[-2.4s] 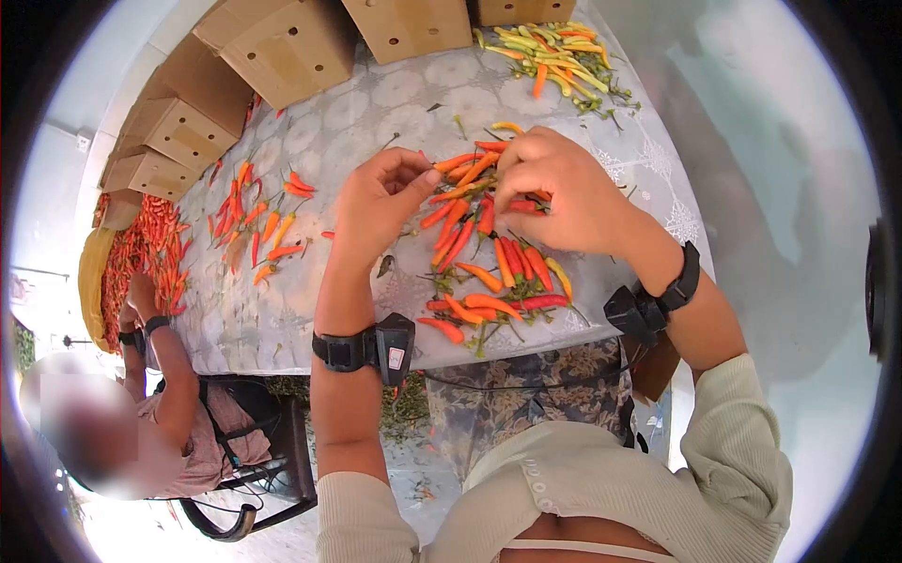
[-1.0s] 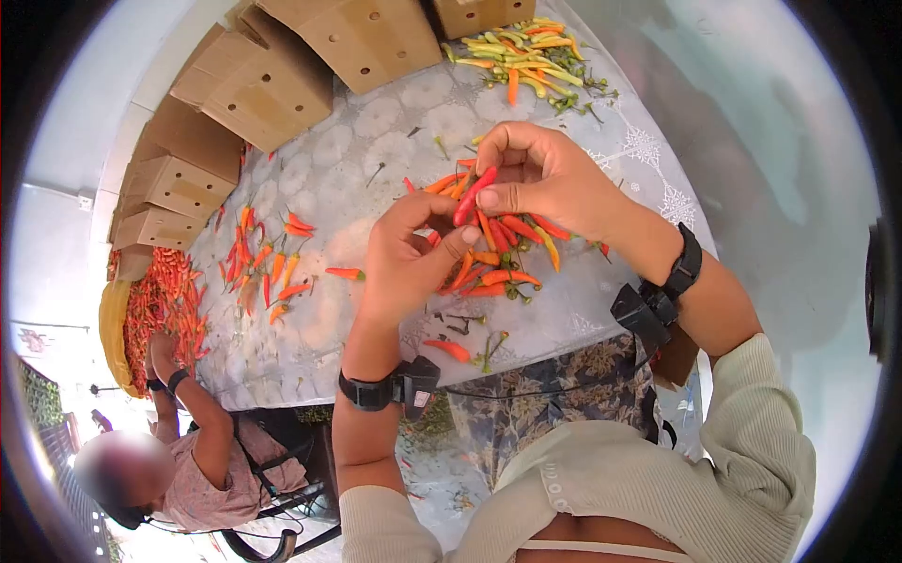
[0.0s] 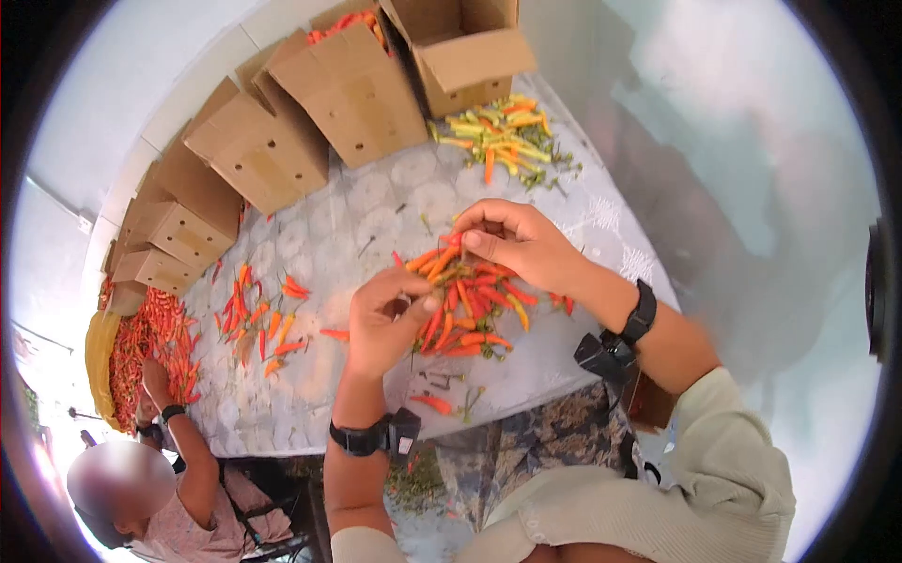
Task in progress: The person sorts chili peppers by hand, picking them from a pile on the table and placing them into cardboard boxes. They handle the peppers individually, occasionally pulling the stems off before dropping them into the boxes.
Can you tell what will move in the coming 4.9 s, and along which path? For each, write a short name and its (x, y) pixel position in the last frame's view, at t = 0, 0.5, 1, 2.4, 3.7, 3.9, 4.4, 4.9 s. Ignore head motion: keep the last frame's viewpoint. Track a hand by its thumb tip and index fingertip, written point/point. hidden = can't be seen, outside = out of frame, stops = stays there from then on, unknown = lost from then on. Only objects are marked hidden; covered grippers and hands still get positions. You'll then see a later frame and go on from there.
plump red chili pepper: (454, 241) (589, 36) outside hidden hidden hidden hidden hidden
red-orange chili pepper: hidden hidden hidden (435, 295) (453, 300) (451, 297) (399, 275) (389, 271)
left hand: (439, 302)/(432, 295) (446, 325)/(445, 306) (417, 281)/(412, 280) (453, 296)/(441, 274) (457, 307)/(457, 288) (455, 303)/(454, 280) (382, 262)/(401, 260) (398, 266)/(405, 270)
right hand: (467, 235)/(454, 238) (581, 54)/(594, 40) (469, 17)/outside (460, 292)/(456, 276) (454, 288)/(472, 288) (456, 281)/(473, 272) (560, 144)/(564, 130) (478, 235)/(475, 222)

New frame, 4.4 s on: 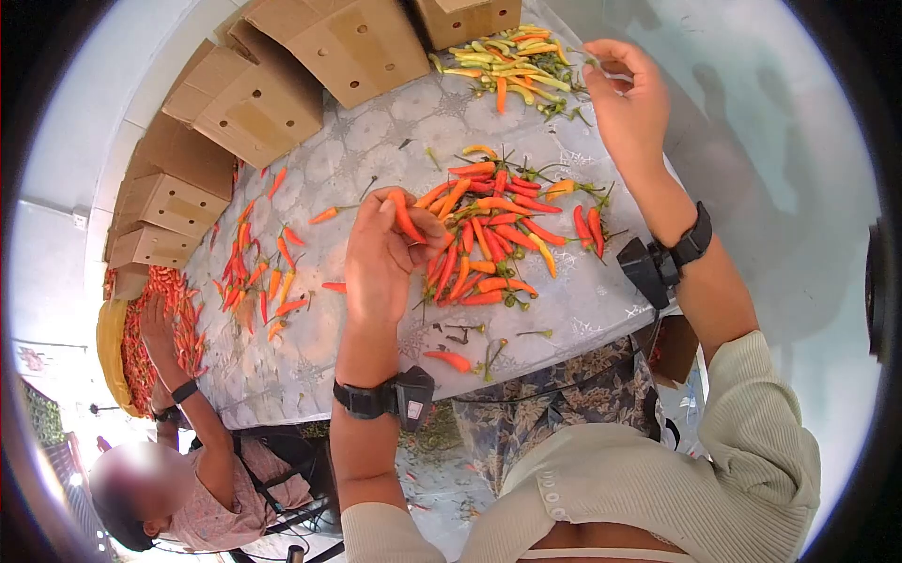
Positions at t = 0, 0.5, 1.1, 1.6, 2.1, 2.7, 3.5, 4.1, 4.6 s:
red-orange chili pepper: (404, 215) (392, 212) (399, 213) (374, 210) (412, 221) (386, 214) (395, 210) (369, 213) (366, 218)
orange chili pepper: hidden hidden (421, 205) (385, 206) (426, 222) (403, 214) (413, 210) hidden hidden
light orange chili pepper: (454, 197) (454, 197) (454, 197) (444, 217) (436, 223) (477, 110) (578, 43) hidden hidden
left hand: (384, 202)/(406, 198) (402, 206)/(411, 210) (419, 211)/(423, 202) (396, 203)/(396, 195) (442, 228)/(439, 209) (413, 213)/(413, 201) (411, 213)/(411, 194) (383, 205)/(394, 205) (393, 206)/(389, 214)
right hand: (587, 66)/(590, 51) (494, 168)/(490, 154) (469, 189)/(466, 172) (473, 206)/(463, 190) (470, 209)/(463, 196) (513, 131)/(518, 117) (513, 135)/(512, 115) (603, 66)/(606, 61) (553, 213)/(551, 183)

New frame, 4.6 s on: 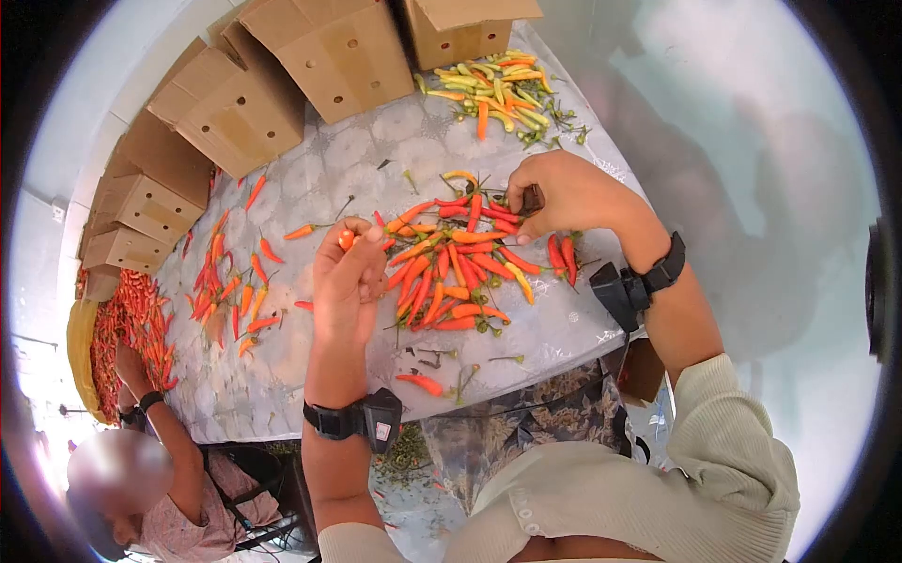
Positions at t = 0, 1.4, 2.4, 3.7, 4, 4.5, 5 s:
red-orange chili pepper: (345, 241) (404, 252) (380, 242) (396, 255) (403, 260) (402, 263) (361, 233)
short yellow-orange chili pepper: hidden (438, 253) (401, 228) (418, 260) (424, 267) (423, 271) (413, 264)
slender orange chili pepper: hidden hidden hidden (436, 259) (443, 269) (443, 274) (381, 247)
left hand: (372, 230)/(368, 237) (443, 265)/(434, 243) (351, 217)/(403, 203) (429, 262)/(431, 247) (437, 274)/(434, 260) (439, 278)/(434, 265) (362, 224)/(383, 218)
right hand: (529, 241)/(528, 211) (454, 249)/(453, 240) (561, 108)/(569, 96) (440, 257)/(447, 249) (447, 249)/(448, 255) (448, 238)/(447, 251) (563, 109)/(568, 101)

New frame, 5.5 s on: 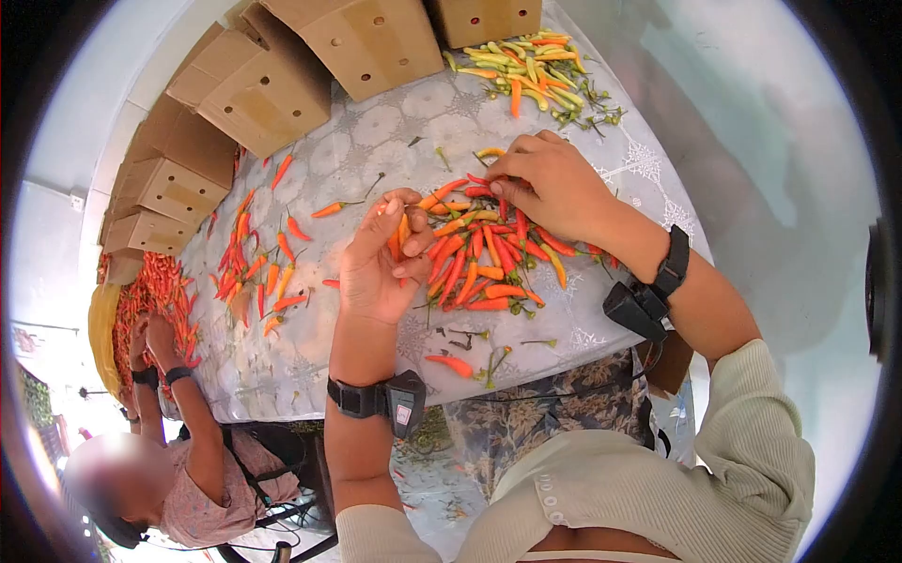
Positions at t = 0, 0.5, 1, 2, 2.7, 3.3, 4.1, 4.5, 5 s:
red-orange chili pepper: (404, 223) (414, 236) (431, 230) (440, 245) (431, 233) (427, 221) stops
short yellow-orange chili pepper: (436, 235) (426, 229) (439, 240) (450, 256) (441, 244) (435, 228) (432, 238) stops
long red-orange chili pepper: (502, 204) (473, 218) (463, 231) (481, 255) (474, 235) (468, 220) (466, 227) stops
left hand: (388, 201)/(409, 198) (400, 195)/(438, 201) (470, 238)/(467, 222) (478, 263)/(478, 247) (470, 240)/(475, 228) (456, 224)/(467, 213) (462, 232)/(463, 216) (469, 235)/(467, 226) (469, 236)/(466, 221)
right hand: (504, 186)/(502, 175) (489, 189)/(482, 165) (476, 225)/(480, 219) (481, 230)/(482, 244) (485, 233)/(497, 222) (489, 206)/(504, 202) (484, 229)/(469, 205) (494, 227)/(483, 218) (493, 226)/(486, 218)

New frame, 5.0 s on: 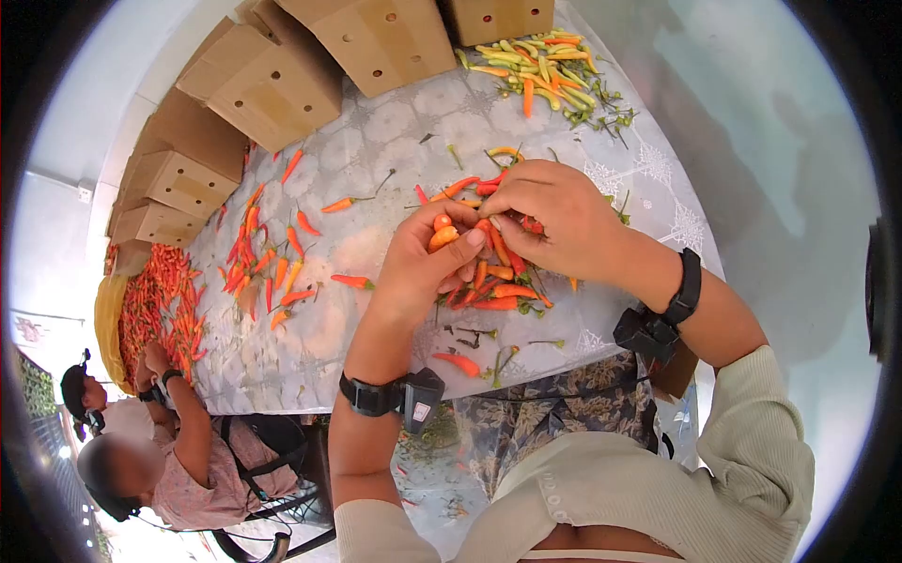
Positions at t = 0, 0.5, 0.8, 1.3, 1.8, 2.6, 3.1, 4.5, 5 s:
red-orange chili pepper: (443, 222) (439, 223) (440, 224) (425, 219) (412, 214) (438, 227) (440, 229) hidden (438, 221)
short yellow-orange chili pepper: (443, 238) (441, 241) (440, 240) (367, 224) (396, 225) (424, 238) (427, 239) (416, 253) (430, 231)
long red-orange chili pepper: (482, 229) (483, 232) (477, 231) (402, 233) (426, 206) (455, 220) hidden (428, 227) hidden
red chili pepper: hidden hidden hidden (528, 211) (509, 222) (474, 242) (463, 226) (438, 217) (454, 221)
small red chili pepper: hidden hidden hidden (490, 191) (490, 191) hidden hidden (487, 180) (470, 229)
left hand: (479, 234)/(477, 219) (476, 235)/(476, 217) (472, 236)/(475, 221) (400, 196)/(413, 193) (440, 210)/(438, 206) (468, 229)/(470, 215) (478, 236)/(473, 220) (413, 198)/(438, 190) (477, 229)/(471, 217)
right hand: (504, 225)/(497, 216) (503, 217)/(496, 210) (490, 228)/(494, 216) (532, 154)/(527, 139) (510, 195)/(516, 183) (482, 215)/(488, 211) (494, 226)/(508, 216) (507, 187)/(494, 171) (499, 231)/(499, 218)

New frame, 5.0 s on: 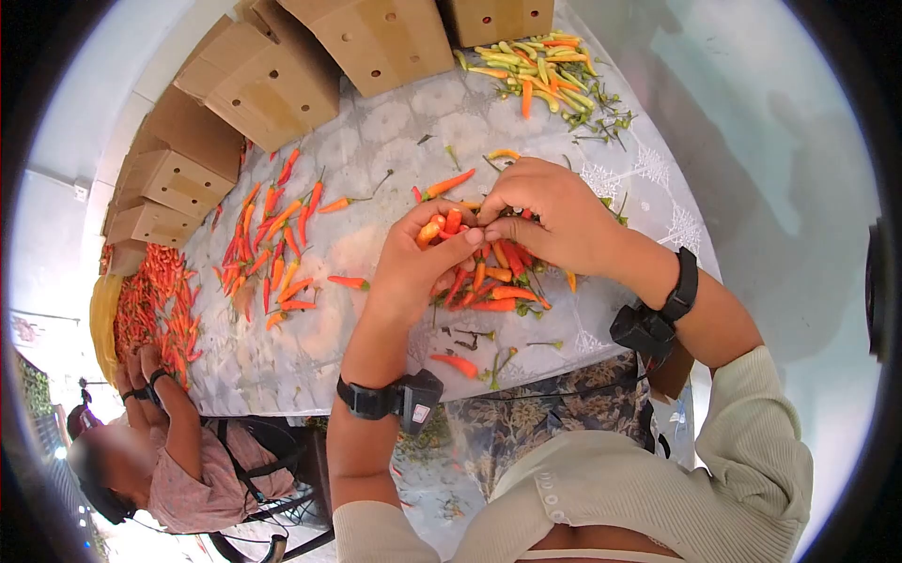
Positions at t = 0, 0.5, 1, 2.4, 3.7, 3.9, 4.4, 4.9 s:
red-orange chili pepper: (437, 222) (437, 234) (443, 251) (436, 253) hidden hidden hidden hidden
short yellow-orange chili pepper: (428, 232) (423, 244) (426, 256) (420, 263) (340, 235) stops
red chili pepper: (452, 222) (453, 235) (459, 254) (455, 253) hidden hidden hidden hidden
small red chili pepper: (469, 231) (467, 248) (485, 273) (474, 272) hidden hidden hidden hidden
left hand: (476, 231)/(470, 218) (480, 253)/(472, 234) (484, 277)/(478, 253) (484, 283)/(475, 261) (280, 219)/(313, 174) (280, 226)/(308, 182) stops
right hand: (497, 233)/(498, 220) (496, 251)/(500, 238) (497, 264)/(501, 262) (497, 271)/(498, 269) (533, 225)/(513, 223) (525, 209)/(505, 196) (575, 104)/(571, 108) (577, 106)/(571, 101)

